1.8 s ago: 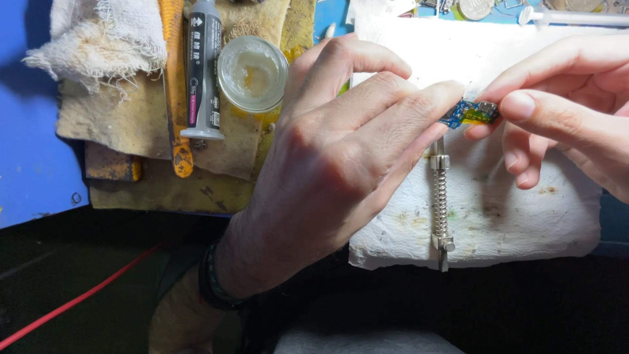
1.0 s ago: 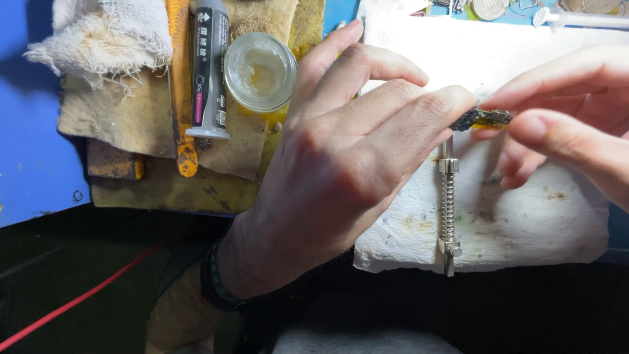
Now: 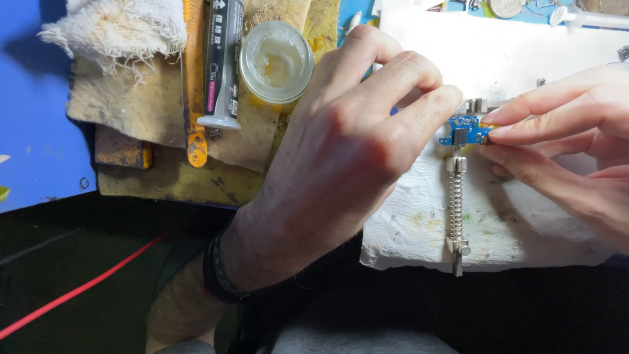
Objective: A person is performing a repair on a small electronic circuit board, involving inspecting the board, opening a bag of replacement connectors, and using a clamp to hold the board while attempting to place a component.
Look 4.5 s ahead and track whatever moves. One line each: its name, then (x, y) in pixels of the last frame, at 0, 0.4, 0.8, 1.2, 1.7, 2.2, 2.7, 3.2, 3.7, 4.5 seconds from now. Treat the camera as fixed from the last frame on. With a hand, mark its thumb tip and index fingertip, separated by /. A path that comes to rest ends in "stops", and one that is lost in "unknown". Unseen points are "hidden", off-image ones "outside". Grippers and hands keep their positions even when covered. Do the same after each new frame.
small blue circuit board: (468, 132) (461, 129) (444, 136) (455, 127) (487, 118) (478, 115) (481, 118) (482, 115) (479, 119) (479, 119)
left hand: (431, 86)/(430, 113) (421, 93)/(433, 113) (445, 107)/(445, 103) (403, 101)/(448, 104) (477, 136)/(511, 74) (466, 131)/(475, 91) (470, 128)/(481, 90) (471, 128)/(481, 85) (472, 127)/(481, 89) (464, 129)/(479, 93)
right hand: (487, 159)/(501, 131) (484, 153)/(497, 132) (460, 144)/(473, 129) (474, 141)/(487, 122) (515, 126)/(507, 101) (550, 97)/(503, 95) (548, 94)/(504, 93) (544, 94)/(500, 92) (524, 116)/(498, 96) (529, 106)/(493, 96)

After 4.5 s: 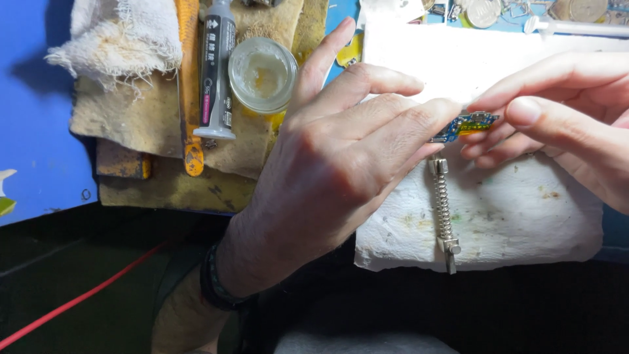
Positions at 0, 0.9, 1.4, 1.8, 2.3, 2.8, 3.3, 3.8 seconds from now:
small blue circuit board: (463, 125) (437, 128) (432, 138) (426, 135) (442, 142) (473, 118) (454, 147) (457, 113)
left hand: (447, 135)/(457, 101) (411, 121)/(443, 87) (410, 115)/(424, 101) (395, 131)/(413, 113) (415, 157)/(422, 104) (427, 153)/(428, 89) (443, 159)/(447, 125) (404, 137)/(425, 88)
right hand: (511, 111)/(478, 102) (457, 143)/(460, 124) (451, 149)/(440, 128) (440, 141)/(442, 125) (461, 145)/(467, 136) (504, 123)/(486, 103) (483, 145)/(464, 126) (483, 134)/(477, 111)

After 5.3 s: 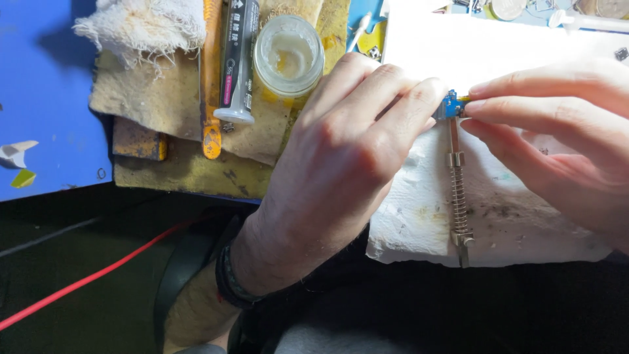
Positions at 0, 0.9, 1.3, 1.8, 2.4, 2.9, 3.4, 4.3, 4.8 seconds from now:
left hand: (432, 95)/(440, 89) (431, 102)/(443, 87) (425, 102)/(440, 90) (426, 107)/(437, 89) (423, 111)/(425, 97) (416, 114)/(422, 98) (417, 109)/(424, 93) (421, 101)/(430, 91) (420, 104)/(427, 94)
right hand: (467, 127)/(478, 96) (479, 108)/(478, 88) (477, 105)/(477, 85) (476, 107)/(475, 87) (476, 113)/(469, 87) (476, 108)/(474, 86) (470, 115)/(473, 86) (483, 119)/(486, 74) (477, 108)/(492, 92)

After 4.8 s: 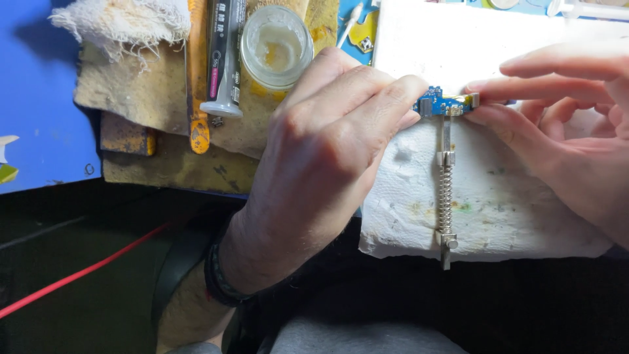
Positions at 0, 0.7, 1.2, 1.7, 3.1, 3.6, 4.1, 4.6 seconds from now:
left hand: (413, 98)/(419, 87) (416, 98)/(422, 87) (417, 101)/(423, 90) (418, 97)/(420, 92) (418, 106)/(418, 100) (416, 98)/(421, 95) (417, 100)/(415, 97) (427, 117)/(423, 94)
right hand: (474, 102)/(490, 86) (456, 277)/(492, 207) (436, 272)/(462, 200) (429, 282)/(533, 96) (438, 225)/(513, 90) (440, 237)/(496, 100) (456, 221)/(492, 134) (466, 218)/(505, 82)

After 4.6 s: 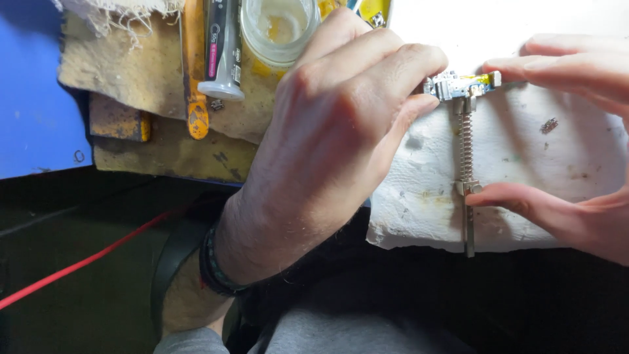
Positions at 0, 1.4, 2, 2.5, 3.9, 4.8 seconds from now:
small blue circuit board: (460, 87) (468, 80) (473, 84) (477, 84) (473, 83) (468, 79)
left hand: (435, 100)/(435, 73) (455, 183)/(439, 52) (443, 74)/(445, 70) (453, 72)/(420, 104) (412, 69)/(413, 105) (436, 64)/(421, 89)
right hand: (472, 207)/(519, 62) (481, 203)/(523, 67) (479, 215)/(505, 116) (471, 212)/(484, 104) (479, 202)/(482, 110) (478, 198)/(549, 57)

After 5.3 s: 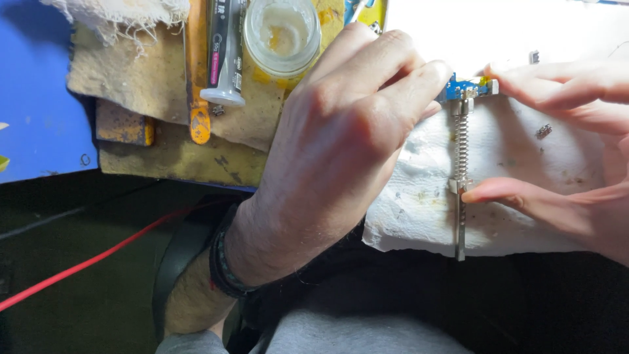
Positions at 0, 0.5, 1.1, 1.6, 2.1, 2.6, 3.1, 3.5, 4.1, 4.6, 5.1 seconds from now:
left hand: (420, 89)/(405, 110) (416, 84)/(401, 108) (405, 76)/(398, 109) (401, 68)/(412, 91) (410, 70)/(406, 101) (408, 68)/(398, 108) (419, 77)/(399, 106) (421, 89)/(399, 105) (468, 185)/(453, 60) (432, 142)/(463, 42) (488, 143)/(454, 38)
right hand: (474, 207)/(517, 76) (468, 201)/(519, 76) (467, 208)/(513, 102) (470, 208)/(504, 101) (471, 198)/(533, 37) (468, 205)/(501, 64) (465, 203)/(504, 69) (463, 207)/(517, 89) (460, 181)/(511, 94) (472, 198)/(493, 140) (483, 169)/(460, 163)

